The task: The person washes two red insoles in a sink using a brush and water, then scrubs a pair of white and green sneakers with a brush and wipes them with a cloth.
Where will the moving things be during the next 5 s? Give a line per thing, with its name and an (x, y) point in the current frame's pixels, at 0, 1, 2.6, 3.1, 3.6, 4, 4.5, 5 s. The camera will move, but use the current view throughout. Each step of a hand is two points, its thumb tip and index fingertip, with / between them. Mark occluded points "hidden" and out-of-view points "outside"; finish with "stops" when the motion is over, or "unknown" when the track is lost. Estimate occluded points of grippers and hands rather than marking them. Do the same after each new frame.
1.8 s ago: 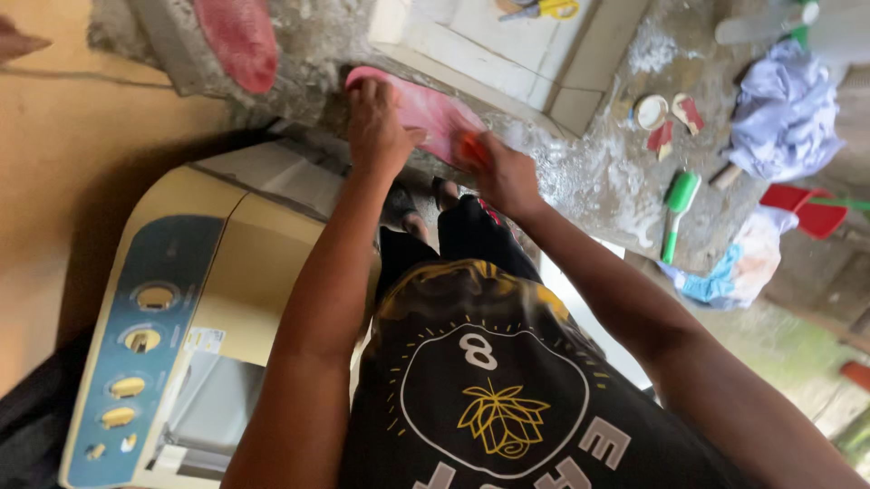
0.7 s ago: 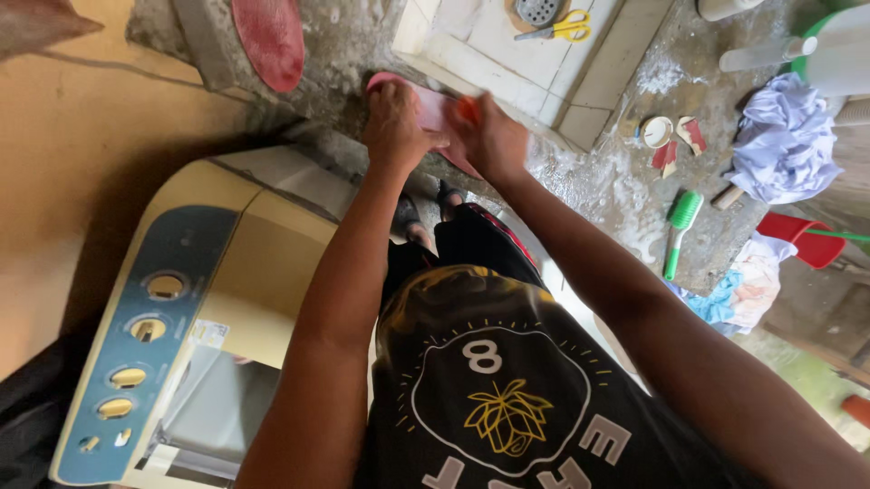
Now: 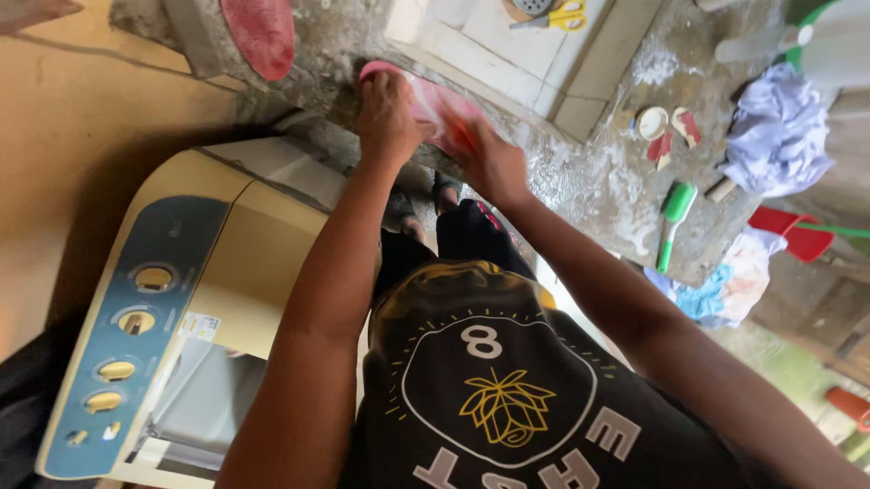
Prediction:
red insole: (427, 105) (431, 112) (429, 126) (393, 115) (421, 124) (457, 111) (387, 55) (408, 93)
orange scrub brush: (464, 134) (480, 149) outside (407, 99) (365, 21) (569, 138) (556, 122) (484, 129)
left hand: (433, 129)/(407, 94) (432, 127)/(405, 96) (423, 132)/(388, 134) (423, 126)/(390, 124) (412, 121)/(382, 120) (463, 115)/(467, 86) (373, 37)/(366, 48) (413, 112)/(377, 107)
right hand: (452, 148)/(467, 126) (474, 161)/(485, 138) (476, 17)/outside (407, 117)/(402, 83) (363, 33)/(370, 14) (578, 125)/(581, 119) (570, 108)/(570, 99) (482, 138)/(492, 114)

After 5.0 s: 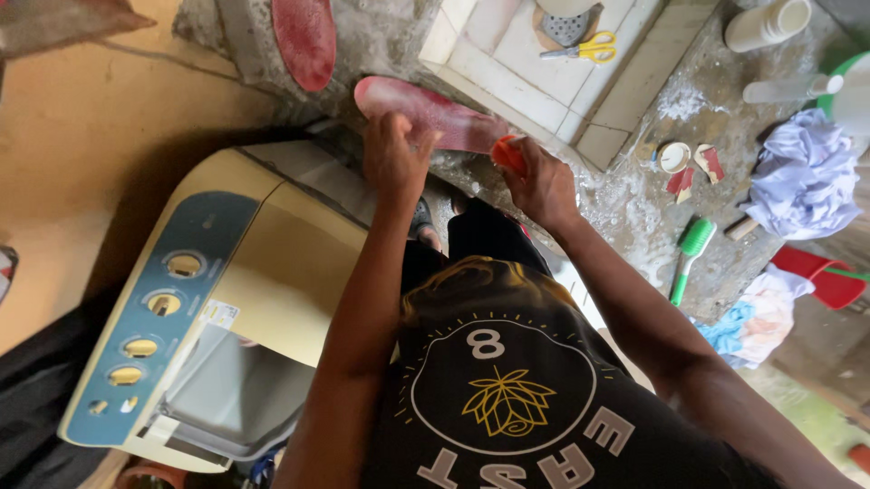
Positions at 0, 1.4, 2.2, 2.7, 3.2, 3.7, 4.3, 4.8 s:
red insole: (435, 117) (409, 111) (439, 122) (447, 112) (475, 103) (645, 44) outside outside
orange scrub brush: (508, 155) (426, 96) (505, 106) (593, 117) (552, 90) stops
left hand: (438, 135)/(403, 128) (445, 138)/(410, 124) (451, 141)/(414, 127) (409, 112)/(380, 112) (427, 77)/(417, 73) outside outside outside
right hand: (503, 166)/(514, 144) (422, 117)/(437, 92) (494, 123)/(505, 101) (597, 117)/(610, 98) (515, 161)/(536, 146) (675, 46)/(662, 37) outside outside

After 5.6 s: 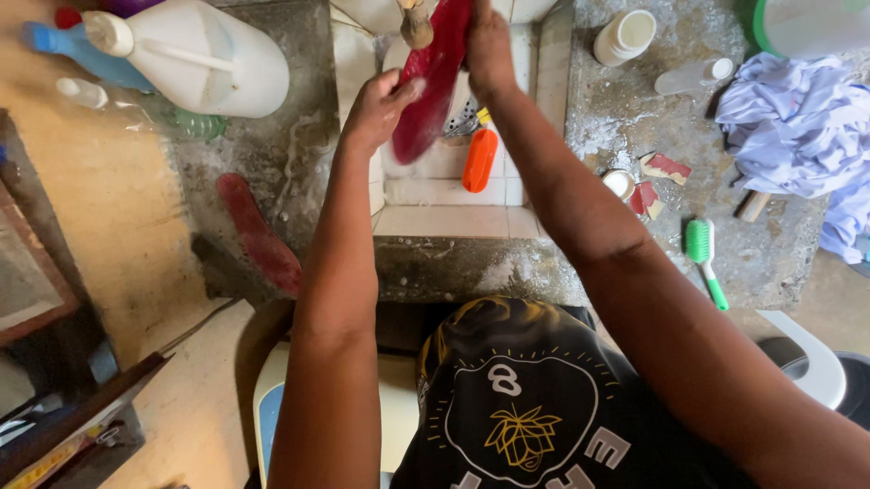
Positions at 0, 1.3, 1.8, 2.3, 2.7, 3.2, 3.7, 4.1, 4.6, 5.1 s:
red insole: (430, 79) (480, 77) (473, 89) (488, 67) (488, 68) (478, 87) (493, 90) (500, 95) (432, 102) (443, 118)
left hand: (417, 79)/(421, 82) outside (435, 50)/(431, 31) (432, 10)/outside (424, 9)/outside (401, 12)/(401, 5) (493, 87)/(480, 43) (485, 61)/(480, 48) (418, 85)/(414, 94) (427, 145)/(433, 155)
right hand: outside/(459, 32) (520, 125)/(515, 102) (516, 121)/(508, 92) (520, 133)/(511, 110) (516, 129)/(508, 109) (520, 133)/(512, 122) (525, 106)/(519, 97) (530, 78)/(521, 80) (441, 36)/(436, 45) (449, 41)/(434, 52)

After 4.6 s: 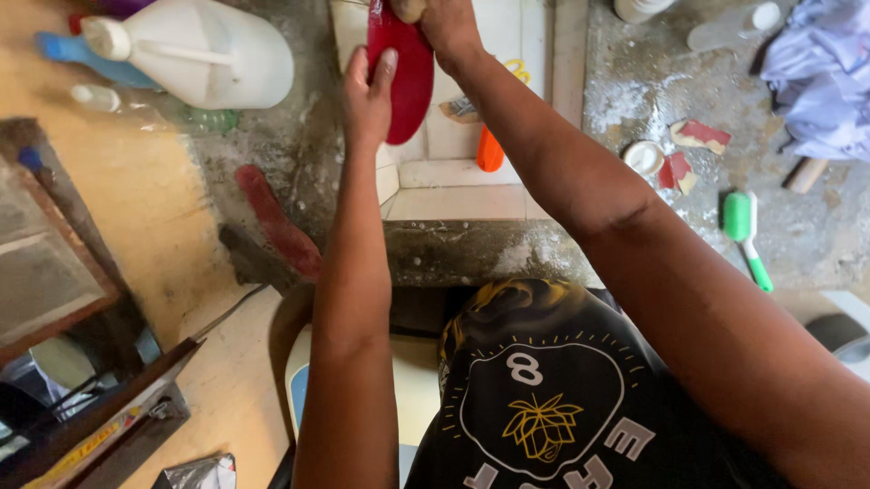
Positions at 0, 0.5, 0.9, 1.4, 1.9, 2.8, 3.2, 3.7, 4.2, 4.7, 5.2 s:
red insole: (405, 65) (418, 80) (393, 88) (399, 84) (418, 148) (430, 118) stops
red insole: (277, 224) (277, 224) (277, 224) (273, 214) (311, 147) (476, 4) (430, 12) (487, 16) (418, 50) (430, 78) (453, 69)
left hand: (388, 49)/(389, 60) (412, 113)/(423, 123) (326, 202)/(327, 208) (301, 223)/(280, 234) (340, 151)/(336, 141) outside (327, 16)/outside outside/(425, 3) (388, 29)/(390, 43) (431, 43)/(417, 21) outside
right hand: outside/(411, 5) outside/(404, 11) (402, 22)/(387, 24) (438, 21)/(406, 34) (434, 117)/(411, 93) (534, 6)/(535, 5) outside outside (470, 18)/(469, 10) outside/(456, 10) (462, 61)/(455, 58)

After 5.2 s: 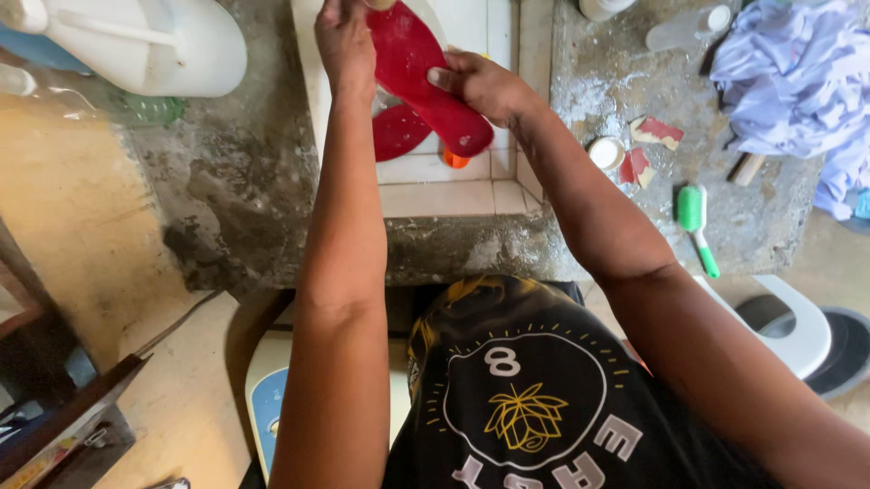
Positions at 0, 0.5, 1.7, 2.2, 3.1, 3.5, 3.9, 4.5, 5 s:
red insole: (424, 76) (397, 52) (273, 157) (335, 252) (421, 236) (414, 247) (429, 247) (410, 244) (412, 241)
orange scrub brush: (458, 155) (458, 155) (458, 155) (459, 167) (410, 223) (387, 249) (358, 275) (392, 263) (414, 277)
left hand: outside (336, 7)/outside (268, 163)/(254, 158) (317, 267)/(314, 257) (390, 262)/(394, 284) (379, 260)/(363, 270) (375, 263)/(354, 266) (379, 254)/(356, 257) (378, 254)/(354, 257)
right hand: (431, 69)/(423, 66) (405, 26)/(405, 38) (436, 130)/(426, 103) (474, 156)/(457, 140) unknown

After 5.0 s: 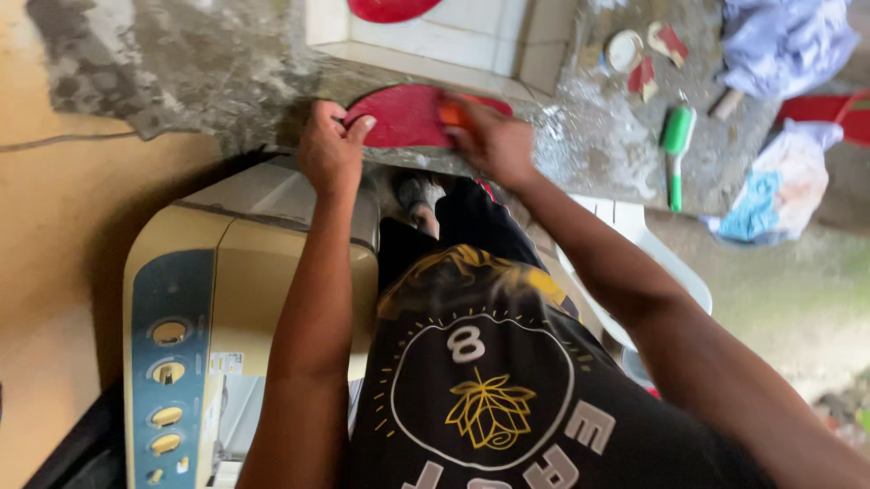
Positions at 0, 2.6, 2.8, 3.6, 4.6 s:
red insole: (421, 117) (529, 112) (497, 122) (500, 136) (465, 158)
orange scrub brush: (457, 115) hidden (543, 36) (431, 129) (480, 138)
left hand: (374, 122)/(344, 117) (486, 113)/(485, 97) (446, 131)/(431, 135) (419, 154)/(387, 153) (431, 165)/(414, 164)

